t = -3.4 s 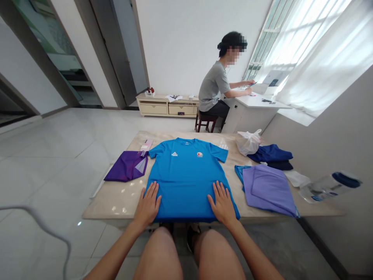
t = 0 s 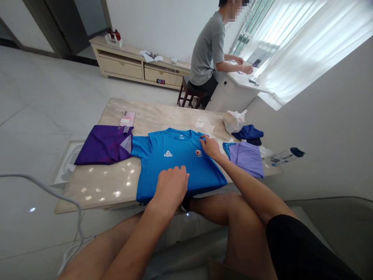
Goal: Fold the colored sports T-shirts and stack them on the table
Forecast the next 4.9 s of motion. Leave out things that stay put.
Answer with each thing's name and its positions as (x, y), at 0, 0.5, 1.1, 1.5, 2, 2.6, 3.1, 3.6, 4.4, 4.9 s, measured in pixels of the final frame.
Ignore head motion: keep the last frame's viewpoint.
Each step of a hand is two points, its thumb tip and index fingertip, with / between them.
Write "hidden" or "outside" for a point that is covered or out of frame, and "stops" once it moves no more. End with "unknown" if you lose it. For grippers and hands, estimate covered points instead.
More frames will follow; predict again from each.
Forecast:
bright blue sports T-shirt with white logo: (181, 163) (182, 163) (184, 162) (183, 162) (182, 162) (183, 163) (186, 163) (189, 166) (189, 166) (186, 165)
left hand: (187, 174)/(182, 175) (182, 177)/(177, 178) (189, 178)/(183, 178) (187, 180)/(181, 180) (186, 182)/(181, 182) (190, 183)/(184, 183) (184, 186)/(177, 184) (189, 183)/(181, 181) (153, 154)/(145, 152) (151, 149)/(144, 156)
right hand: (202, 139)/(202, 138) (201, 152)/(199, 148) (197, 153)/(196, 146) (191, 153)/(192, 151) (201, 141)/(199, 139) (191, 152)/(196, 151) (198, 144)/(198, 142) (199, 145)/(203, 136) (188, 158)/(186, 154) (195, 165)/(192, 161)

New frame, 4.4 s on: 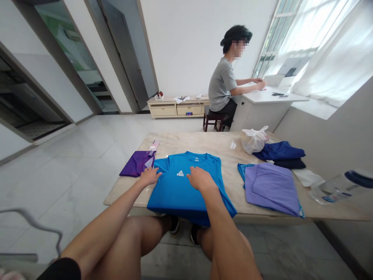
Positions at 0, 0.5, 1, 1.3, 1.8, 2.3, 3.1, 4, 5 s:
bright blue sports T-shirt with white logo: (189, 185) (191, 183) (192, 184) (193, 183) (193, 183) (193, 185) (194, 183) (197, 184) (191, 189)
left hand: (162, 170)/(159, 168) (163, 167)/(160, 172) (179, 170)/(181, 160) (179, 173)/(175, 168) (180, 166)/(179, 166) (179, 183)/(178, 176) (177, 179)/(176, 176) (187, 182)/(188, 174) (176, 176)/(176, 175)
right hand: (186, 175)/(188, 172) (190, 182)/(192, 178) (199, 179)/(202, 173) (205, 180)/(209, 171) (201, 183)/(205, 175) (196, 175)/(198, 174) (202, 164)/(205, 164) (213, 189)/(211, 184) (216, 178)/(217, 179)

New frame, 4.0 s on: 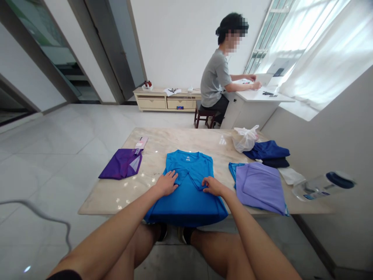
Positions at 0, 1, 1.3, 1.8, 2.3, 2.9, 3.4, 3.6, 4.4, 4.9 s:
bright blue sports T-shirt with white logo: (188, 186) (182, 192) (184, 192) (179, 197) (181, 198) (178, 200) (179, 162) (179, 168) (179, 180) (179, 180)
left hand: (177, 185)/(179, 175) (166, 179)/(166, 177) (164, 176)/(161, 172) (159, 187)/(152, 190) (163, 180)/(158, 180) (161, 183)/(157, 184) (155, 120)/(152, 118) (155, 143)/(152, 142) (153, 279)/(155, 271) outside
right hand: (205, 191)/(202, 186) (208, 180)/(208, 180) (209, 175)/(213, 175) (203, 186)/(208, 187) (201, 183)/(208, 178) (198, 182)/(201, 180) (204, 117)/(205, 116) (205, 144)/(206, 141) (194, 248)/(193, 245) (206, 247)/(202, 237)

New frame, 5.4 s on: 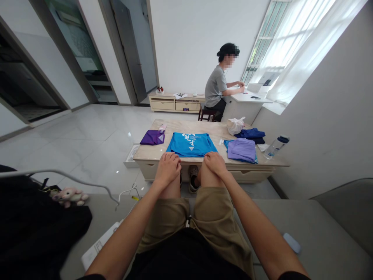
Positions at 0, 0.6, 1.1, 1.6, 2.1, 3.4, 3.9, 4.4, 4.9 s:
bright blue sports T-shirt with white logo: (192, 145) (192, 145) (191, 144) (190, 146) (187, 146) (185, 151) (185, 152) (185, 156) (186, 156)
left hand: (179, 163)/(182, 163) (177, 164)/(180, 164) (178, 163)/(181, 163) (209, 150)/(207, 150) (211, 153)/(207, 152) (180, 143)/(180, 145) (176, 150)/(173, 148) (180, 151)/(177, 150) unknown
right hand: (206, 156)/(204, 158) (208, 155)/(209, 158) (211, 143)/(211, 146) (216, 152)/(217, 153) (210, 148)/(206, 150) (189, 133)/(190, 135) (193, 146)/(194, 148) stops

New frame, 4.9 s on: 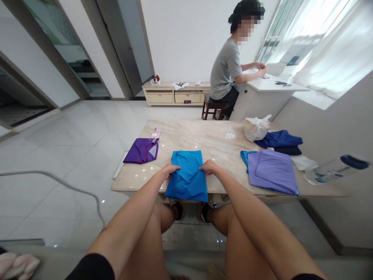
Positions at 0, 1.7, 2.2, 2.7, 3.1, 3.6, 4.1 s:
bright blue sports T-shirt with white logo: (188, 175) (189, 173) (191, 174) (194, 172) (199, 156) (213, 152) (214, 153)
right hand: (196, 169)/(202, 168) (203, 169)/(206, 169) (202, 172)/(202, 169) (201, 167)/(201, 165) (213, 152)/(209, 153) (222, 145)/(209, 150) (223, 146)/(219, 146)

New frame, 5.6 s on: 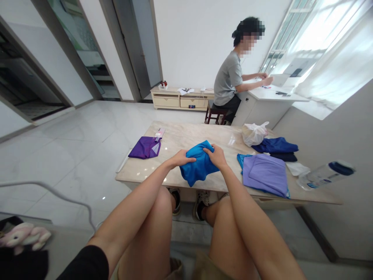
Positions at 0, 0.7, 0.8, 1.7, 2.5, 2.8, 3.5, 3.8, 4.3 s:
bright blue sports T-shirt with white logo: (198, 163) (130, 174) (131, 174) (150, 146) stops
lavender sports T-shirt: (265, 173) (265, 173) (265, 173) (265, 173) (264, 170) (265, 170) (212, 152) (201, 158) (202, 158)
left hand: (198, 161)/(197, 159) (123, 170)/(122, 167) (124, 170)/(123, 167) (188, 157)/(189, 154) (208, 183)/(205, 179) (205, 178)/(203, 175) (190, 146)/(193, 140) (191, 147)/(194, 151) (196, 147)/(202, 147)
right hand: (205, 148)/(206, 149) (202, 163)/(201, 165) (202, 164)/(201, 166) (205, 166)/(204, 167) (254, 178)/(255, 176) (260, 170)/(259, 169) (248, 139)/(250, 138) (232, 147)/(231, 147) (208, 159)/(208, 162)

